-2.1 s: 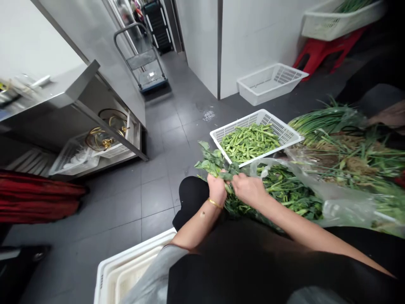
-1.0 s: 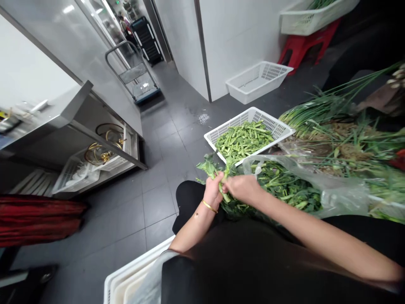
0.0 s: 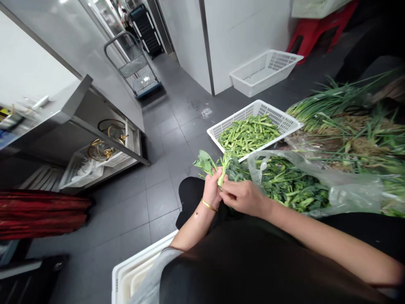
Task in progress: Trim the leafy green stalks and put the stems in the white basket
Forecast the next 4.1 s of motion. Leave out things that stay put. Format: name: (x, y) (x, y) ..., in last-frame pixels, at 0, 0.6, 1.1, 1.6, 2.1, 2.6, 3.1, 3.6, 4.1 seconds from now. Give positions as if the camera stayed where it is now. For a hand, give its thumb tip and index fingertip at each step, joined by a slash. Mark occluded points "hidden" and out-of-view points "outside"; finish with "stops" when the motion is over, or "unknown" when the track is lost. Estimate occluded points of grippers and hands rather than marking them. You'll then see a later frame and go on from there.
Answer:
small bunch of leafy green stalks: (219, 167) (227, 171) (223, 164) (236, 143) (262, 132) (229, 155) (225, 163) (227, 163) (229, 158)
left hand: (223, 169)/(222, 172) (233, 179)/(226, 176) (232, 171)/(227, 174) (246, 138)/(239, 142) (262, 136)/(261, 138) (231, 158)/(229, 164) (225, 166)/(229, 175) (223, 163)/(224, 171) (234, 170)/(228, 168)
right hand: (223, 181)/(232, 188) (228, 170)/(246, 177) (235, 170)/(239, 175) (294, 156)/(291, 161) (306, 157)/(299, 157) (236, 169)/(239, 176) (235, 176)/(235, 182) (228, 181)/(230, 185) (231, 164)/(236, 169)

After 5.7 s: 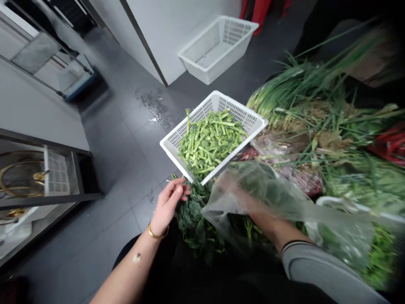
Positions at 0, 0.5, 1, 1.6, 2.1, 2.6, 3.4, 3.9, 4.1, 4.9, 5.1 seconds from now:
large bunch of leafy green stalks: hidden hidden outside outside outside (157, 283) outside (93, 301) outside outside outside
clear plastic bag of leafy greens: hidden (257, 208) (280, 248) stops
left hand: (182, 188)/(186, 180) (170, 195)/(175, 190) outside/(224, 278) outside outside outside/(175, 293) outside outside/(127, 300) outside outside outside

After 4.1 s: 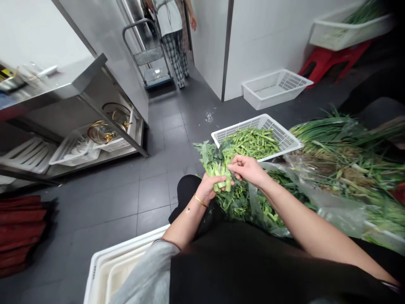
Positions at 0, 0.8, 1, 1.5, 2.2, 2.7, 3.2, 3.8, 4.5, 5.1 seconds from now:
large bunch of leafy green stalks: (216, 164) (220, 162) (220, 168) (226, 166) (247, 140) (218, 165) (216, 167) (215, 167) (215, 165) (210, 163)
left hand: (228, 179)/(228, 175) (235, 178)/(231, 172) (231, 176)/(229, 176) (234, 176)/(234, 178) (253, 154)/(251, 150) (230, 175)/(226, 170) (224, 174)/(221, 170) (225, 180)/(224, 173) (213, 177)/(217, 173) (208, 173)/(214, 171)
right hand: (227, 166)/(233, 169) (231, 164)/(238, 171) (231, 190)/(234, 194) (232, 203)/(237, 205) (269, 166)/(265, 164) (237, 176)/(234, 173) (237, 186)/(235, 188) (239, 169)/(239, 173) (231, 190)/(233, 178) (228, 190)/(229, 181)

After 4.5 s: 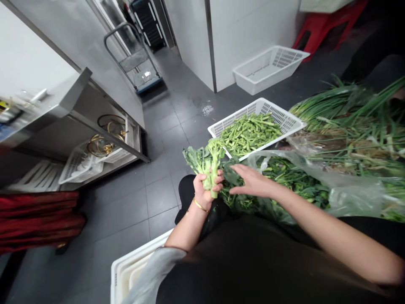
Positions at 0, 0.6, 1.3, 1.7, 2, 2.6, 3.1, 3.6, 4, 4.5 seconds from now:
large bunch of leafy green stalks: (208, 164) (202, 163) (216, 167) (213, 166) (215, 171) (222, 162) (243, 134) (251, 143) (218, 158) (210, 159)
left hand: (206, 177)/(211, 173) (202, 174)/(208, 170) (214, 178)/(222, 177) (213, 175)/(219, 175) (218, 178)/(221, 178) (238, 177)/(233, 172) (249, 138)/(249, 137) (253, 154)/(263, 162) (229, 162)/(232, 167) (222, 167)/(223, 166)
right hand: (228, 187)/(230, 174) (224, 188)/(225, 178) (227, 165)/(223, 162) (230, 170)/(226, 164) (231, 165)/(238, 169) (244, 180)/(253, 184) (313, 177)/(322, 187) (309, 164)/(302, 163) (236, 178)/(243, 184) (230, 169)/(227, 173)

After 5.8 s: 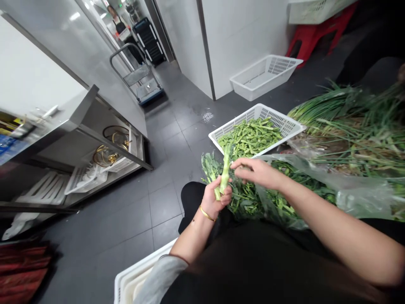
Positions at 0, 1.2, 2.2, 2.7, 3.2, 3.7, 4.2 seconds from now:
large bunch of leafy green stalks: (220, 171) (226, 175) (227, 177) (232, 172) (252, 129) (217, 160) (234, 173)
left hand: (220, 174)/(230, 180) (236, 180)/(238, 181) (226, 180)/(238, 188) (239, 172)/(242, 175) (258, 132)/(262, 141) (222, 159)/(223, 169) (234, 175)/(233, 179)
right hand: (229, 174)/(232, 178) (230, 167)/(239, 173) (235, 166)/(233, 169) (261, 183)/(256, 186) (366, 168)/(369, 166) (230, 194)/(232, 193) (232, 174)/(239, 181)

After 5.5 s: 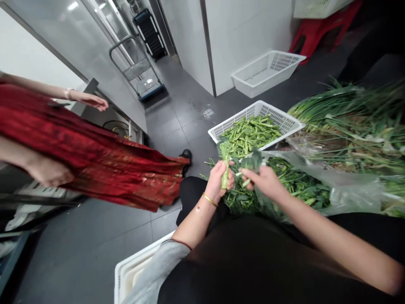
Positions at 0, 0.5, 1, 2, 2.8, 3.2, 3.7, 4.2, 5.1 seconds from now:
large bunch of leafy green stalks: (225, 160) (209, 161) (223, 166) (230, 169) (229, 172) (233, 172) (225, 171) hidden hidden
clear plastic bag of leafy greens: (302, 183) (302, 183) (302, 183) (302, 183) (302, 183) (302, 183) (302, 183) (302, 183) (290, 166)
left hand: (226, 162)/(231, 166) (214, 158)/(217, 165) (225, 168)/(228, 177) (227, 164)/(229, 172) (228, 165)/(228, 172) (234, 169)/(230, 169) (229, 166)/(227, 166) (262, 119)/(250, 112) (250, 144)/(250, 148)
right hand: (239, 176)/(243, 181) (229, 188)/(233, 190) (226, 165)/(232, 173) (234, 169)/(241, 175) (231, 171)/(235, 176) (233, 164)/(242, 170) (261, 189)/(260, 190) (353, 186)/(353, 186) (294, 188)/(297, 188)

